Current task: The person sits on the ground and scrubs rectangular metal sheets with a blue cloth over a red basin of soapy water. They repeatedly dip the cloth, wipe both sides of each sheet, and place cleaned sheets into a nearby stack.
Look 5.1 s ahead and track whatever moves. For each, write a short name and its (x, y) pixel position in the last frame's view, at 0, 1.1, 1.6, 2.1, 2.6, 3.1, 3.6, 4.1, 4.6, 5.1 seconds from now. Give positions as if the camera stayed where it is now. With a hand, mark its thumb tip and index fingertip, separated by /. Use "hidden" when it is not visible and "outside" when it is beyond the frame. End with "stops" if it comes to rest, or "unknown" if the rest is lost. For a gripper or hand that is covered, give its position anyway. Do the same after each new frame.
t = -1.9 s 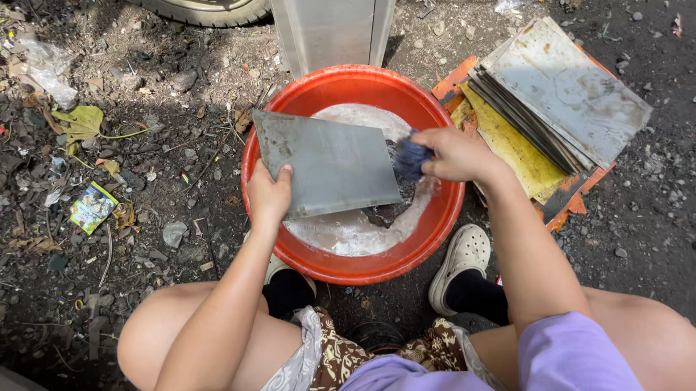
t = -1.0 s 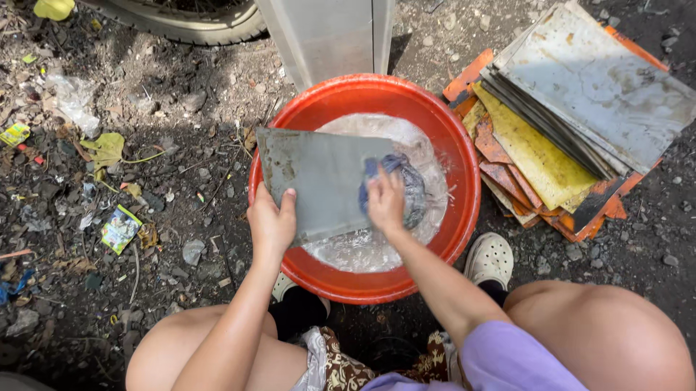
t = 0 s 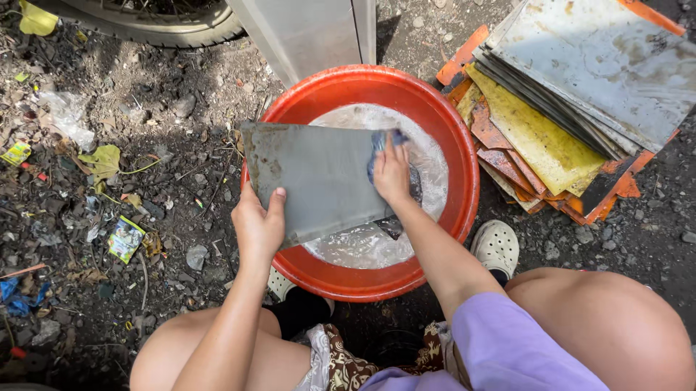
grey rectangular metal sheet: (318, 179) (354, 161) (360, 224) (300, 198) (307, 200) (306, 190) (309, 191) (308, 196) (309, 192) (305, 198)
blue cloth: (384, 149) (437, 184) (447, 167) (295, 219) (307, 198) (318, 167) (364, 136) (359, 151) (367, 194) (376, 199)
left hand: (279, 190)/(264, 179) (307, 189)/(300, 175) (319, 241)/(337, 239) (242, 206)/(253, 196) (270, 208)/(256, 196) (264, 191)/(247, 179) (268, 197)/(250, 183) (267, 199)/(247, 184) (268, 196)/(250, 181) (263, 201)/(245, 188)
right hand: (377, 151)/(388, 131) (457, 172)/(445, 168) (464, 147)/(449, 142) (291, 242)/(281, 219) (299, 212)/(299, 184) (304, 174)/(311, 146) (362, 136)/(357, 120) (354, 151)/(350, 125) (359, 195)/(361, 176) (372, 199)/(375, 188)

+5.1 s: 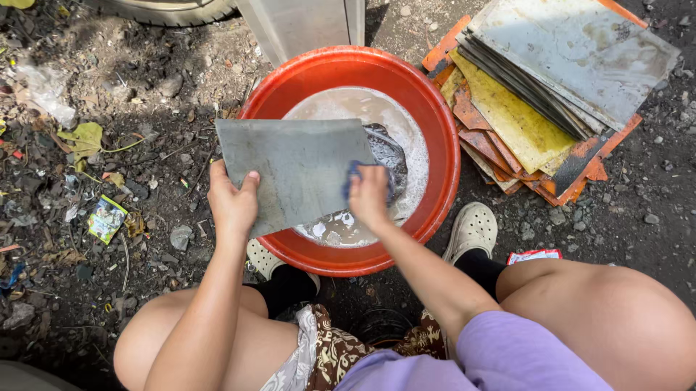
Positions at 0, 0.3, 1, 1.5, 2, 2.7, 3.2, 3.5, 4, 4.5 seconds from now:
grey rectangular metal sheet: (294, 172) (297, 169) (294, 167) (296, 173) (296, 172) (295, 171) (303, 174) (299, 173) (307, 168) (388, 102)
blue cloth: (361, 179) (310, 165) (336, 116) (369, 172) (370, 178) (361, 149) (362, 134) (375, 185) (316, 204) (383, 208)
left hand: (253, 172)/(235, 159) (251, 176)/(235, 163) (257, 173)/(235, 154) (255, 182)/(232, 165) (256, 182)/(233, 168) (258, 181)/(234, 170) (262, 175)/(237, 158) (259, 172)/(238, 158) (269, 168)/(251, 155) (301, 154)/(295, 144)
right hand: (357, 178)/(360, 169) (306, 180)/(302, 158) (336, 121)/(335, 103) (368, 176)/(370, 156) (364, 182)/(366, 164) (352, 166)/(355, 146) (357, 137)/(359, 117) (373, 196)/(377, 176) (313, 235)/(318, 190) (375, 185)/(383, 170)

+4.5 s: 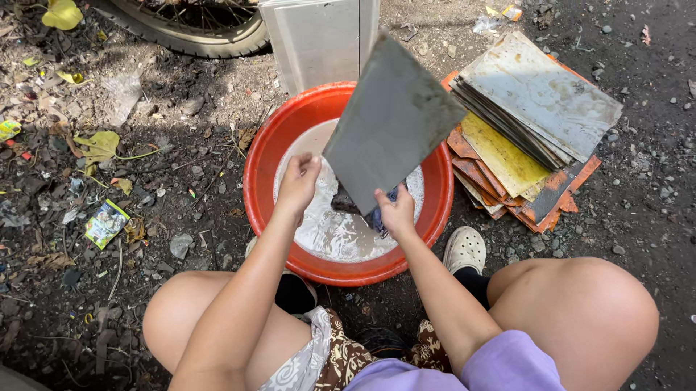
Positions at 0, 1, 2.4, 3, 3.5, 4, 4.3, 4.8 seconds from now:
grey rectangular metal sheet: (389, 122) (316, 163) (304, 185) (310, 187) (311, 175) (311, 175) (309, 177) (308, 183)
blue cloth: (382, 212) (396, 157) (366, 190) (298, 165) (301, 149) (367, 159) (369, 192) (368, 190)
left hand: (318, 154)/(311, 149) (279, 151)/(274, 150) (271, 187)/(243, 165) (276, 189)/(245, 166) (280, 179)/(249, 154) (277, 174)/(248, 150) (278, 173)/(252, 150) (277, 184)/(248, 163)
right hand: (376, 191)/(382, 179) (408, 176)/(395, 156) (370, 194)/(370, 180) (291, 176)/(290, 155) (286, 164)/(299, 147) (368, 173)/(368, 160) (356, 193)/(358, 180) (363, 196)/(363, 182)

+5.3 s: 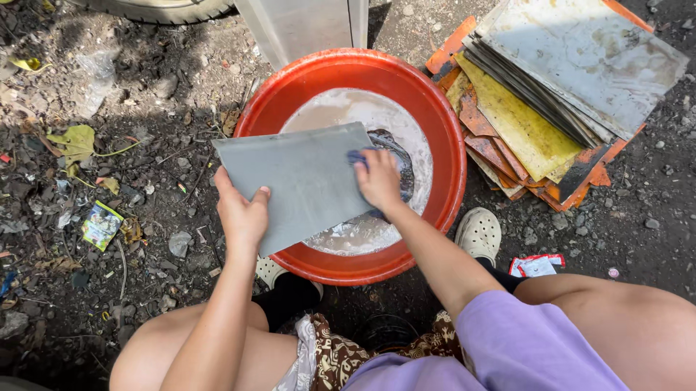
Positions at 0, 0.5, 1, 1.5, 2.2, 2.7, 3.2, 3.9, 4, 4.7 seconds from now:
grey rectangular metal sheet: (297, 182) (294, 181) (304, 180) (304, 180) (363, 211) (320, 220) (303, 208) (300, 217) (301, 210) (283, 187)
blue cloth: (358, 160) (352, 143) (291, 124) (388, 194) (473, 171) (399, 157) (313, 162) (342, 144) (369, 156) (406, 149)
left hand: (262, 188)/(225, 161) (262, 184)/(224, 158) (266, 185)/(229, 156) (253, 178)/(230, 160) (347, 218)/(371, 215) (264, 220)/(240, 188) (271, 223)/(240, 203) (268, 220)/(233, 207) (267, 220)/(237, 209) (249, 194)/(220, 176)
right hand: (356, 165)/(359, 152) (349, 149)/(349, 131) (298, 140)/(293, 118) (388, 208)/(383, 192) (495, 148)/(483, 140) (413, 142)/(404, 126) (311, 172)/(299, 154) (338, 148)/(337, 134) (360, 160)/(358, 148) (414, 149)/(400, 144)

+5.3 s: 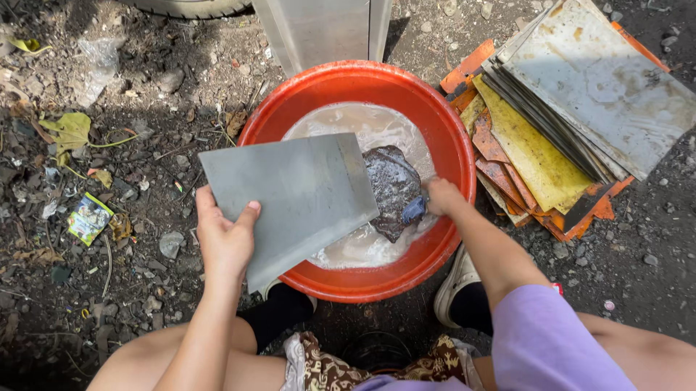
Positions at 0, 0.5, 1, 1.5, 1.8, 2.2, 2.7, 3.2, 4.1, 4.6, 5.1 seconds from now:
grey rectangular metal sheet: (291, 202) (312, 214) (308, 212) (310, 212) (310, 219) (306, 208) (301, 214) (303, 216) (324, 210) (310, 204) (324, 211)
blue cloth: (416, 206) (396, 168) (320, 189) (294, 185) (366, 157) (322, 144) (385, 201) (365, 207) (279, 163) (305, 149) (338, 133)
left hand: (256, 204)/(230, 183) (273, 212)/(241, 181) (276, 220)/(241, 190) (275, 220)/(244, 196) (279, 220)/(242, 193) (275, 213)/(239, 183) (265, 219)/(235, 199) (271, 221)/(237, 195) (286, 223)/(259, 166) (276, 214)/(249, 152) (289, 218)/(260, 150)
right hand: (427, 207)/(424, 193) (415, 182)/(398, 147) (314, 198)/(320, 164) (281, 207)/(291, 184) (359, 155)/(368, 147) (317, 156)/(324, 141) (385, 204)/(392, 196) (364, 217)/(370, 204) (292, 194)/(287, 167) (309, 175)/(314, 151) (344, 122)/(345, 120)

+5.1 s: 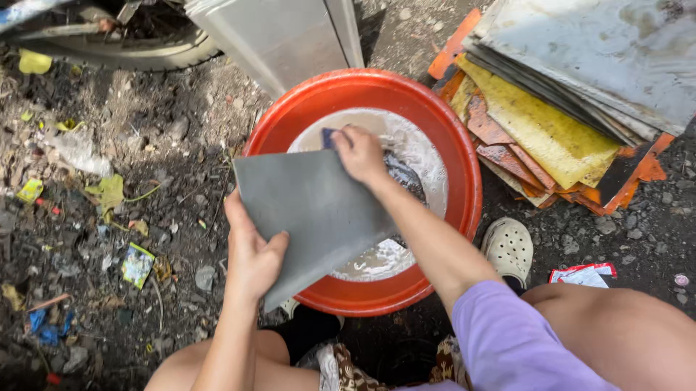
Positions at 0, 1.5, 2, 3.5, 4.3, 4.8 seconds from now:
grey rectangular metal sheet: (313, 217) (307, 212) (306, 210) (324, 191) (323, 198) (346, 185)
blue cloth: (331, 139) (344, 157) (372, 173) (287, 114) (385, 135) (412, 79)
left hand: (282, 227)/(245, 168) (269, 214)/(233, 174) (273, 228)/(237, 196) (281, 190)/(262, 156) (274, 203)/(251, 173) (287, 213)/(242, 199)
right hand: (334, 128)/(337, 125) (340, 174)/(334, 148) (369, 181)/(370, 161) (299, 141)/(285, 116) (378, 136)/(386, 117) (397, 83)/(420, 60)

